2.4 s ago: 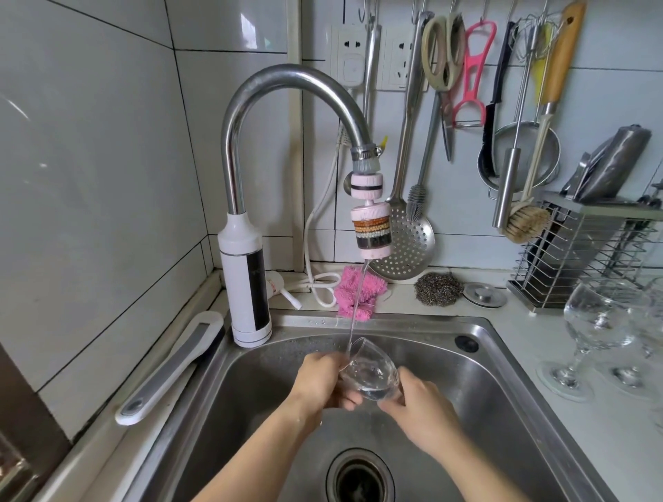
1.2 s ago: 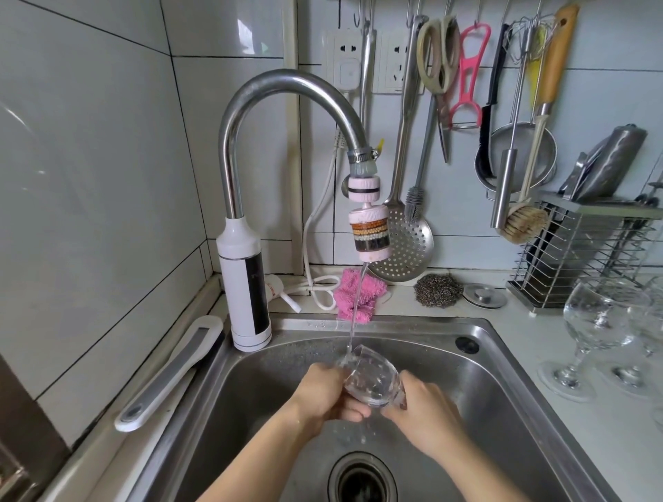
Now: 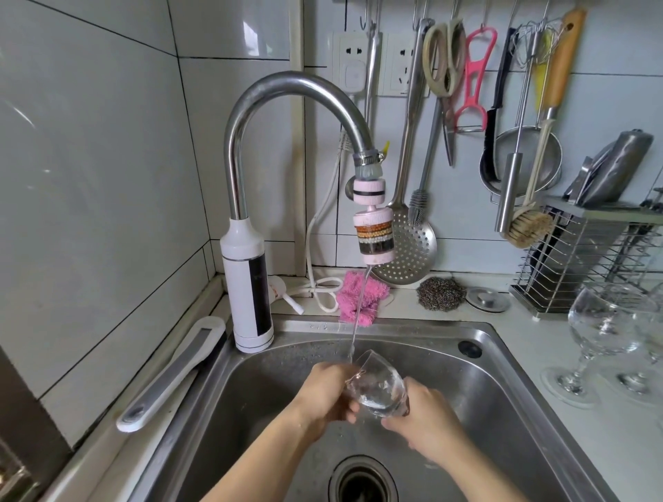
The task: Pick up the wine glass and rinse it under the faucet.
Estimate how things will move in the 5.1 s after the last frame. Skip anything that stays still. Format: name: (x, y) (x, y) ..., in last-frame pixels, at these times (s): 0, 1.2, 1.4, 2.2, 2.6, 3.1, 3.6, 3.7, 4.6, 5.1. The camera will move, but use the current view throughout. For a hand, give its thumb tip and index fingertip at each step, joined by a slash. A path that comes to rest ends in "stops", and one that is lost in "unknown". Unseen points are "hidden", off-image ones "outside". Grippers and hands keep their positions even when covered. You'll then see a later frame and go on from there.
clear wine glass: (378, 386) (378, 383) (376, 384) (359, 382) (349, 388) (361, 375) (363, 379) (358, 382) (362, 367) (360, 385)
left hand: (356, 374)/(368, 387) (350, 378)/(368, 385) (357, 369)/(369, 377) (349, 334)/(349, 326) (339, 333)/(340, 344) (386, 365)/(355, 326) (361, 339)/(349, 319) (345, 336)/(344, 324) (386, 360)/(352, 318) (356, 334)/(340, 342)
right hand: (381, 418)/(393, 400) (380, 416)/(400, 397) (376, 421)/(390, 400) (358, 400)/(363, 415) (350, 414)/(346, 413) (367, 416)/(369, 415) (370, 409)/(360, 412) (364, 415)/(354, 422) (366, 409)/(360, 414) (353, 433)/(361, 431)

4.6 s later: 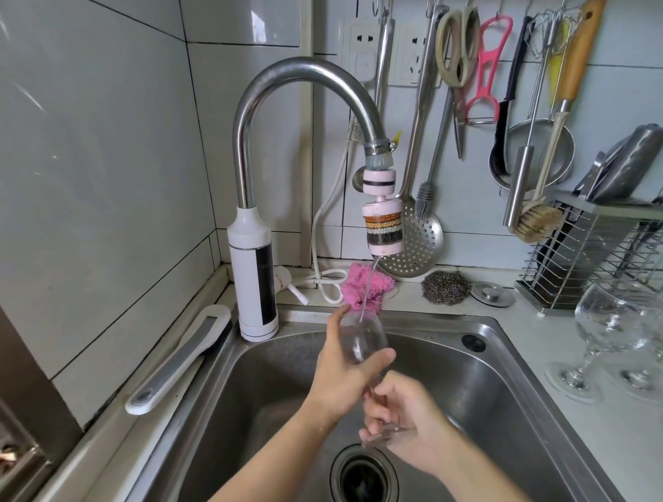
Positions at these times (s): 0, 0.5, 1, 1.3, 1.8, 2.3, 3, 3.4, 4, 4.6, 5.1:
clear wine glass: (367, 357) (364, 375) (365, 367) (361, 376) (361, 370) (361, 348) (364, 348) (362, 351) (364, 377) (361, 376) (360, 353)
left hand: (391, 351)/(358, 309) (361, 325)/(345, 332) (348, 318)/(351, 321) (347, 327)/(347, 335) (344, 322)/(337, 305) (381, 343)/(353, 302) (386, 344)/(347, 308) (388, 349)/(356, 311) (350, 323)/(352, 339) (357, 330)/(343, 330) (383, 345)/(358, 319)
right hand: (370, 399)/(364, 404) (356, 422)/(365, 420) (366, 406)/(370, 405) (359, 421)/(363, 417) (354, 393)/(348, 405) (365, 382)/(357, 401) (374, 374)/(366, 395) (354, 410)/(368, 411) (355, 414)/(364, 415) (352, 418)/(351, 414) (353, 417)/(372, 418)

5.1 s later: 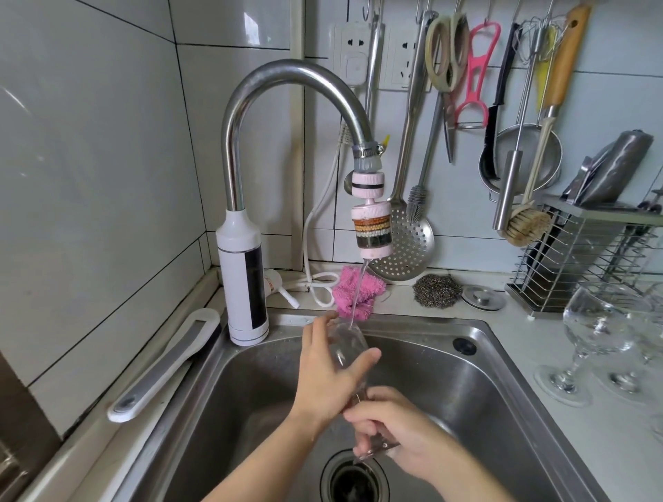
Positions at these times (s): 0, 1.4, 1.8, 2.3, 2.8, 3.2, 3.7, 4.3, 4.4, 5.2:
clear wine glass: (350, 357) (354, 373) (366, 357) (378, 361) (350, 383) (362, 378) (358, 384) (356, 399) (346, 399) (350, 389)
left hand: (373, 349)/(349, 323) (369, 340)/(348, 334) (394, 380)/(368, 332) (374, 386)/(381, 341) (344, 339)/(352, 355) (368, 350)/(371, 369) (358, 351)/(363, 372) (357, 352)/(366, 377) (341, 343)/(352, 365) (327, 314)/(355, 346)
right hand: (342, 423)/(361, 424) (357, 410)/(356, 409) (401, 359)/(380, 373) (390, 343)/(382, 351) (346, 384)/(345, 387) (339, 413)/(349, 389) (336, 420)/(341, 386) (335, 445)/(340, 401) (328, 446)/(338, 404) (333, 432)/(347, 379)

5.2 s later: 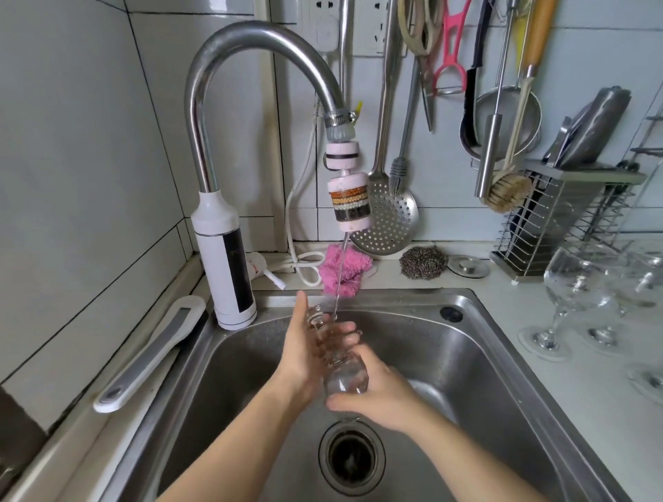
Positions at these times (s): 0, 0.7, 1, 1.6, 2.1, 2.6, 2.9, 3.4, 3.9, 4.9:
clear wine glass: (340, 362) (352, 367) (352, 366) (352, 371) (355, 370) (352, 370) (352, 375) (350, 368) (350, 369) (388, 360)
left hand: (313, 292)/(343, 321) (331, 320)/(351, 327) (328, 319)/(347, 326) (329, 324)/(335, 330) (344, 319)/(341, 324) (337, 315)/(347, 316) (346, 322)/(350, 322) (311, 302)/(302, 289) (301, 299)/(291, 276) (337, 323)/(345, 320)
right hand: (325, 404)/(336, 353) (340, 418)/(353, 366) (346, 420)/(364, 381) (353, 420)/(358, 370) (348, 418)/(358, 371) (339, 418)/(357, 382) (339, 425)/(356, 387) (342, 424)/(358, 385) (345, 424)/(356, 381) (386, 385)/(412, 352)

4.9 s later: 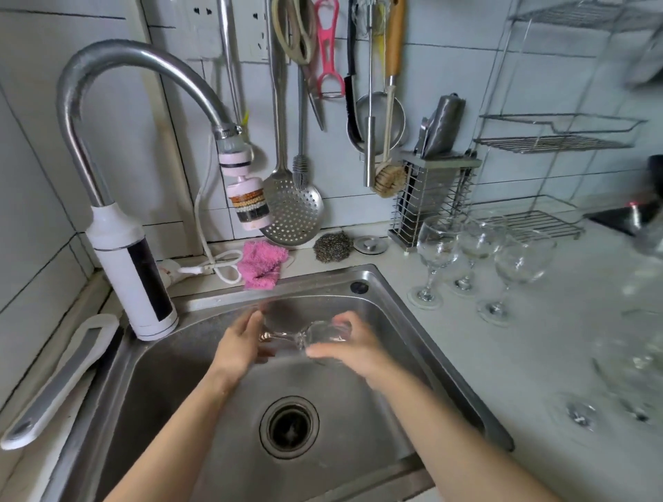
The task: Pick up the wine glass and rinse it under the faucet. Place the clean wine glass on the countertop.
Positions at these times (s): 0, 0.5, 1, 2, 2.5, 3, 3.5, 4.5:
clear wine glass: (309, 336) (388, 287) (565, 274) (608, 299) (611, 313) (606, 306) stops
clear wine glass: (515, 271) (515, 271) (515, 271) (515, 271) (515, 271) (515, 271) (514, 273) (294, 302)
left hand: (259, 313)/(267, 309) (382, 338)/(391, 335) (498, 348)/(487, 324) (479, 384)/(468, 374) (480, 384)/(468, 373) (480, 382)/(468, 373) (484, 382)/(471, 373) (265, 342)/(276, 345)
right hand: (304, 355)/(326, 325) (394, 314)/(405, 245) (586, 277)/(569, 203) (610, 304)/(618, 259) (616, 319)/(627, 273) (548, 265)/(573, 218) (508, 268)/(532, 249) (280, 313)/(305, 264)

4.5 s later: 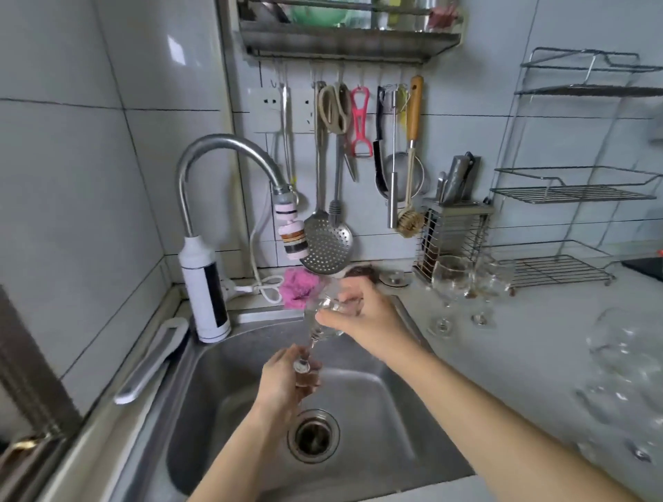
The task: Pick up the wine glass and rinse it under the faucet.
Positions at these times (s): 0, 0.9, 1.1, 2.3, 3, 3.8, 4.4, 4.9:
clear wine glass: (324, 319) (314, 346) (314, 344) (313, 330) (304, 330) (314, 336) (316, 334) (315, 340)
left hand: (299, 350)/(308, 354) (256, 296)/(260, 295) (254, 299)/(259, 298) (316, 337)/(318, 340) (306, 352)/(319, 340) (325, 356)/(328, 352) (315, 351)/(319, 338) (320, 361)/(332, 350)
right hand: (313, 322)/(335, 287) (294, 357)/(322, 326) (294, 356)/(322, 325) (316, 346)/(320, 341) (323, 354)/(326, 351) (335, 347)/(332, 344) (331, 346)/(337, 341) (337, 347)/(337, 343)

